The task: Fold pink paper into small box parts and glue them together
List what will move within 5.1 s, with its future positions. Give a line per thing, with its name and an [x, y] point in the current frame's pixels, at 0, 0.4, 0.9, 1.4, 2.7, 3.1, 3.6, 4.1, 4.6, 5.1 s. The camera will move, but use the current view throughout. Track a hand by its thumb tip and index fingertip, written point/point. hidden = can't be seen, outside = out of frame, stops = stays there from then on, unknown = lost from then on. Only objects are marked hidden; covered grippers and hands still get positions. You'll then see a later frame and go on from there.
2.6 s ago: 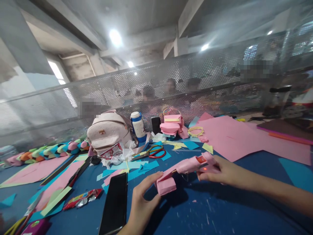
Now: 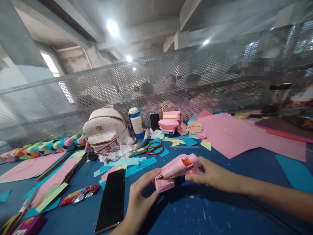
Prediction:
pink hot glue gun: [184, 165] [184, 165] [185, 165] [188, 164] hidden [198, 163] [201, 163] stops
pink paper box with flap: [164, 182] [164, 182] [165, 183] [164, 182] [166, 176] [166, 176] [166, 175] [166, 175] [166, 176] hidden

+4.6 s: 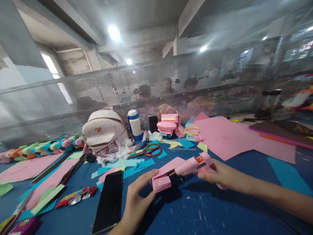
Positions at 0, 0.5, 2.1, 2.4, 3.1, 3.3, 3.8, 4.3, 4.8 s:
pink hot glue gun: [198, 164] [197, 162] hidden [223, 171] stops
pink paper box with flap: [163, 176] hidden [165, 177] [165, 176] [163, 176] [161, 177] [158, 181] [158, 182] [153, 185]

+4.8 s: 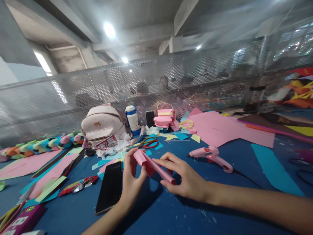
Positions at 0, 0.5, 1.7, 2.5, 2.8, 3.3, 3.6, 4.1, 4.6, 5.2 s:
pink paper box with flap: [151, 166] [151, 178] [153, 186] [154, 186] [154, 185] [154, 186] [153, 186] [153, 186] [153, 187] [156, 191]
left hand: [145, 162]/[138, 149] [141, 168]/[142, 153] [143, 171]/[146, 159] [149, 171]/[148, 155] [148, 171]/[148, 156] [146, 172]/[148, 156] [146, 171]/[148, 156] [146, 169]/[148, 157] [146, 170]/[148, 158] [146, 171]/[151, 161]
right hand: [162, 183]/[152, 158] [164, 216]/[151, 161] [167, 234]/[150, 167] stops

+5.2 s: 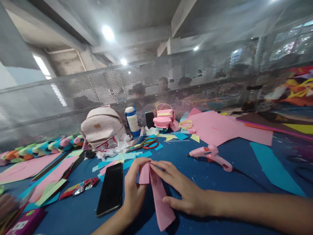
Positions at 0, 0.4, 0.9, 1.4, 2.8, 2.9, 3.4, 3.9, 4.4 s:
pink paper box with flap: [156, 191] [157, 190] [157, 192] [155, 191] [156, 181] [156, 181] [157, 187] [159, 189] [156, 190]
left hand: [146, 171]/[151, 162] [146, 172]/[152, 162] [147, 172]/[152, 162] [145, 172]/[151, 162] [147, 172]/[145, 157] [147, 173]/[145, 157] [148, 174]/[148, 159] [150, 177]/[151, 162] [147, 175]/[152, 162]
right hand: [163, 205]/[152, 166] [162, 203]/[150, 167] [162, 205]/[150, 168] [161, 198]/[149, 170] [168, 210]/[152, 172] [167, 211]/[152, 173] [171, 203]/[154, 173] [165, 195]/[154, 166] [164, 199]/[153, 167]

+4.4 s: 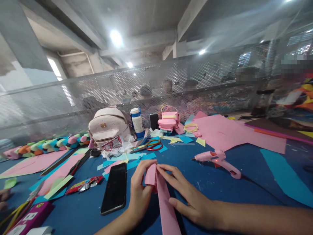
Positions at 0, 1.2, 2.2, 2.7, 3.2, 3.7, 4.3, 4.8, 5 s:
pink paper box with flap: [161, 192] [161, 195] [156, 188] [160, 172] [166, 176] [169, 183] [158, 178] [160, 167] [162, 162]
left hand: [152, 177]/[157, 163] [154, 172]/[156, 166] [160, 172]/[155, 167] [154, 167]/[157, 170] [160, 175]/[160, 177] [159, 173]/[158, 175] [154, 170]/[156, 173] [155, 170]/[161, 169] [159, 174]/[163, 164]
right hand: [169, 201]/[158, 169] [165, 202]/[155, 170] [166, 180]/[162, 167] [168, 169]/[168, 159] [172, 173]/[159, 166] [162, 176]/[168, 178] [159, 179]/[164, 183] [158, 172]/[157, 176] [160, 169]/[158, 171]

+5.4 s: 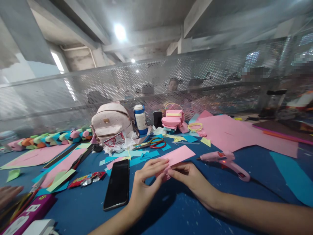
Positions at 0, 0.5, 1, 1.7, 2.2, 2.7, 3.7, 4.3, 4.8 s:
pink paper box with flap: [174, 161] [170, 165] [172, 163] [172, 163] [171, 166] [174, 164] [173, 166] [174, 170] [172, 168]
left hand: [167, 173]/[171, 165] [166, 174]/[168, 172] [163, 174]/[163, 173] [168, 181]/[165, 172] [172, 187]/[167, 171] [173, 190]/[169, 174] [169, 185]/[170, 171] [173, 190]/[165, 159] [170, 182]/[152, 152]
right hand: [167, 172]/[164, 172] [167, 170]/[164, 175] [171, 164]/[168, 164] [173, 163]/[167, 161] [171, 170]/[168, 179] [172, 172]/[168, 179] [172, 167]/[167, 173] [172, 175]/[169, 174] [170, 182]/[166, 170]

